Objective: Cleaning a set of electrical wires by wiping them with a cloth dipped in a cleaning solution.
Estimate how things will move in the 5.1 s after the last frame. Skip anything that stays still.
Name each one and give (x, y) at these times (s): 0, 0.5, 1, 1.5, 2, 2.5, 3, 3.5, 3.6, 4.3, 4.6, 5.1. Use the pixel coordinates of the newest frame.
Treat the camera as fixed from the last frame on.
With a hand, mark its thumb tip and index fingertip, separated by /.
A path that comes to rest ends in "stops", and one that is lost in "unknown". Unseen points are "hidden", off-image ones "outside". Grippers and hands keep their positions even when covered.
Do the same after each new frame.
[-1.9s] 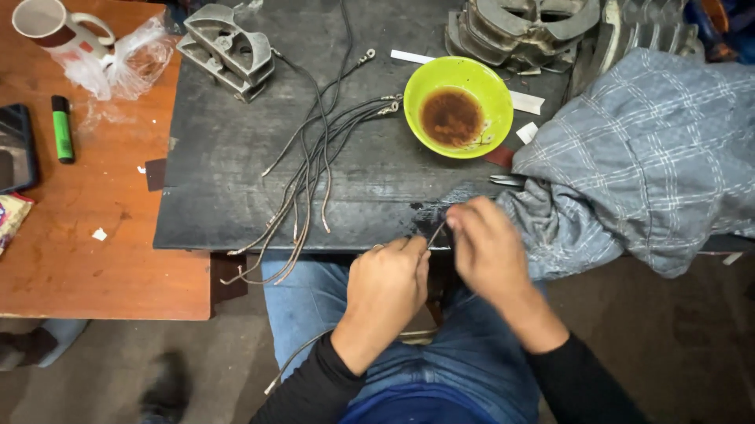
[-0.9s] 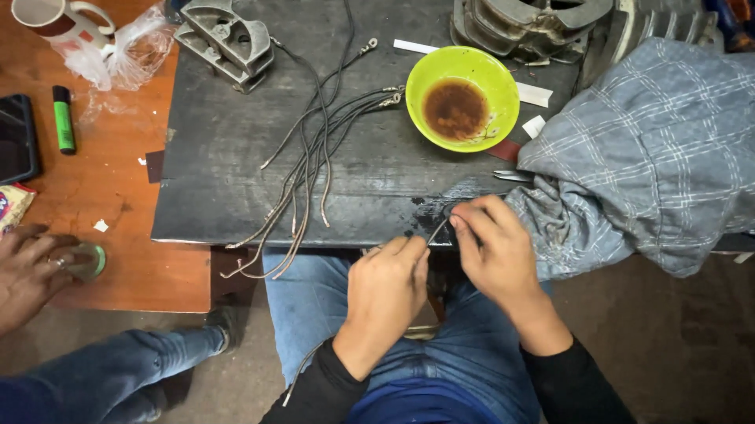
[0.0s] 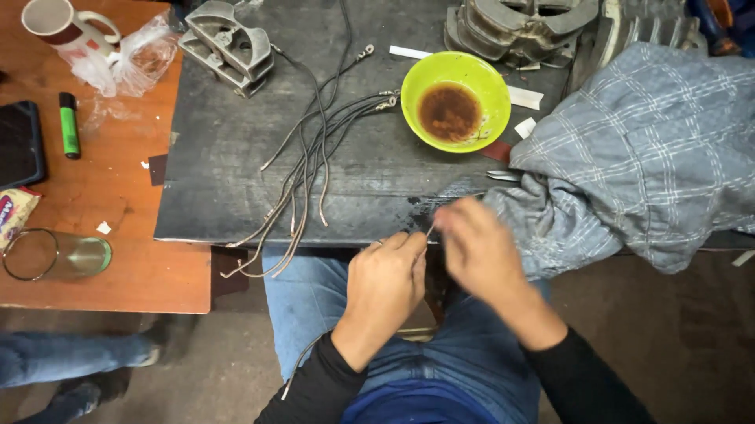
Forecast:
dark wire with ring terminal: (428, 236) (424, 233) (428, 239) (431, 242) (430, 252) (417, 242) (407, 239) stops
grey-blue plaid cloth: (631, 159) (633, 159) (644, 163) (648, 162) (625, 161) (629, 158) (623, 155) (615, 157) (614, 155) (619, 157) (614, 155) (613, 157)
left hand: (419, 255)/(420, 258) (419, 253)/(421, 257) (413, 250)/(428, 266) (425, 258)/(424, 250) (423, 259)/(424, 281) (411, 255)/(412, 247) (400, 254)/(401, 253) (404, 253)/(409, 248) (404, 253)/(411, 252) (403, 255)/(403, 261) (404, 254)/(399, 274) (402, 256)/(405, 258)
right hand: (445, 225)/(436, 220) (430, 240)/(422, 232) (454, 215)/(450, 209) (475, 226)/(476, 220) (451, 235)/(446, 227) (559, 224)/(566, 218) (505, 230)/(503, 226) (445, 232)/(442, 226) (423, 242)/(423, 236) (430, 229)/(427, 227) (418, 242)/(415, 236) (443, 227)/(439, 220)

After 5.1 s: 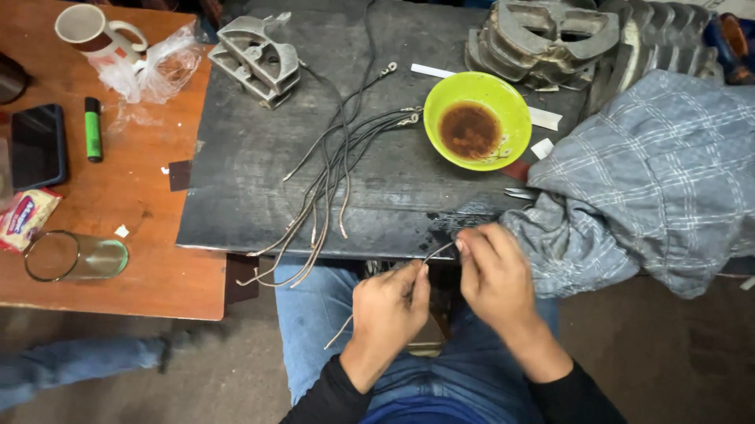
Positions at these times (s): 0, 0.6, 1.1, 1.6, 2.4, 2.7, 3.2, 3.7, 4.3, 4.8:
dark wire with ring terminal: (431, 256) (431, 255) (434, 252) (433, 253) (448, 245) (449, 245) (444, 243) (445, 244) stops
grey-blue plaid cloth: (639, 183) (650, 181) (654, 177) (653, 176) (660, 174) (669, 177) (660, 173) (663, 175) stops
left hand: (422, 270)/(423, 273) (421, 269)/(420, 276) (421, 268)/(413, 293) (421, 270)/(420, 273) (452, 248)/(442, 241) (477, 241)/(472, 241) stops
right hand: (464, 243)/(460, 236) (503, 227)/(498, 224) (494, 231)/(487, 226) (483, 238)/(481, 234) (506, 230)/(503, 223) (504, 225)/(504, 222) (500, 227)/(499, 226) (497, 239)/(487, 237) (513, 227)/(507, 223) (515, 216)/(510, 216)

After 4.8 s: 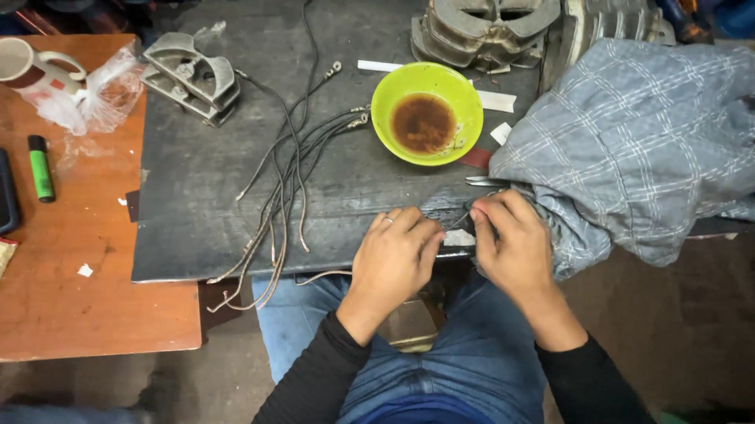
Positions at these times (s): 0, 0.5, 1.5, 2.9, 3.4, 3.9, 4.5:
dark wire with ring terminal: (415, 245) (414, 246) (409, 248) (399, 249) stops
left hand: (440, 236)/(437, 234) (439, 233)/(434, 234) (432, 236)/(432, 234) (422, 242)/(418, 244) (421, 240)/(419, 240) stops
right hand: (476, 209)/(472, 209) (449, 232)/(449, 226) (457, 229)/(457, 230) (436, 241)/(429, 240) (449, 235)/(441, 231) (466, 208)/(466, 201) (463, 219)/(453, 219)

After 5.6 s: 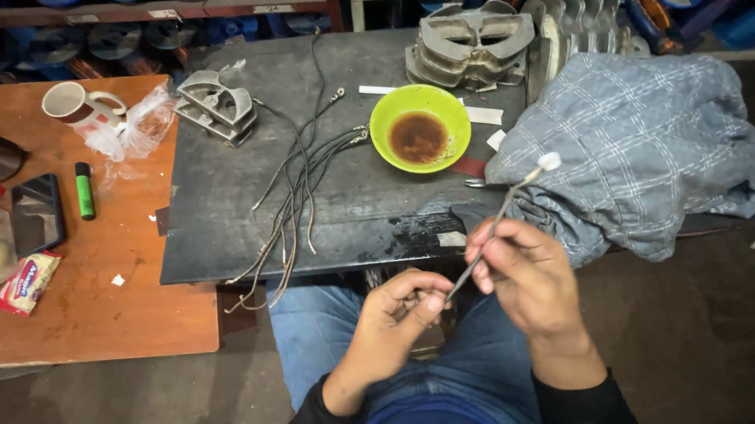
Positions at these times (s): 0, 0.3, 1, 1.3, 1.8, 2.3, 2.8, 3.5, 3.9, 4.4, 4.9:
dark wire with ring terminal: (464, 279) (493, 284) (487, 231) (443, 188) (430, 167) (409, 193) (370, 195) (367, 188) (278, 112) (203, 203) (244, 185)
bunch of dark wires: (297, 188) (297, 188) (297, 188) (297, 188) (297, 188) (297, 188) (297, 188) (297, 188) (297, 188) (337, 184) (350, 191)
left hand: (441, 301)/(450, 288) (440, 326)/(449, 319) (414, 279)/(448, 289) (378, 231)/(424, 216) (452, 173)/(459, 142) (341, 167)/(410, 152) (326, 175)/(391, 146) (296, 186)/(354, 138) (301, 220)/(278, 194) (348, 211)/(348, 183) (325, 194)/(323, 183)
right hand: (487, 247)/(478, 245) (543, 218)/(529, 210) (561, 163)/(556, 164) (567, 159)/(562, 154) (465, 249)/(443, 240) (442, 275)/(467, 215) (515, 220)/(508, 180) (512, 206)/(504, 176) (419, 108)/(406, 78) (265, 124)/(250, 111) (380, 93)/(371, 58)

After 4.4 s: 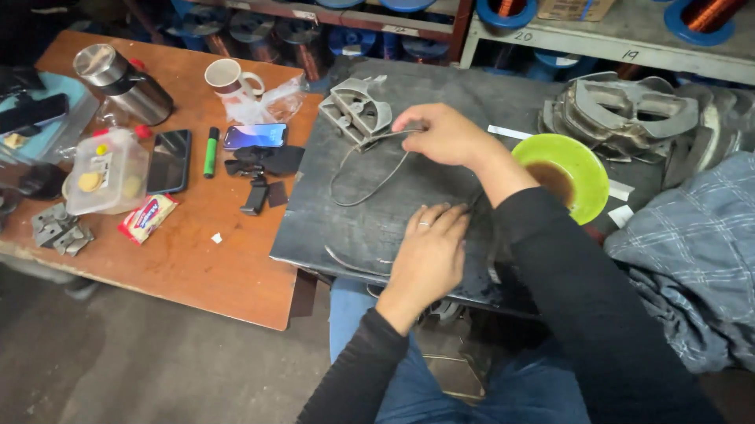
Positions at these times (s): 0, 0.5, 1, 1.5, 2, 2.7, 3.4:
dark wire with ring terminal: (342, 201) (381, 195) stops
dark wire with ring terminal: hidden hidden hidden (389, 235) (361, 322) (552, 312) (479, 287)
left hand: (461, 245)/(468, 218) (443, 223)/(445, 212) (401, 195)/(398, 201) (366, 253)/(372, 270) (309, 342)/(303, 362) (529, 261)/(547, 237) (502, 248)/(522, 252)
right hand: (406, 144)/(394, 129) (530, 145)/(529, 112) (601, 201)/(607, 176) (584, 234)/(591, 201) (561, 315)/(532, 289) (560, 384)/(542, 358) (478, 358)/(470, 336)

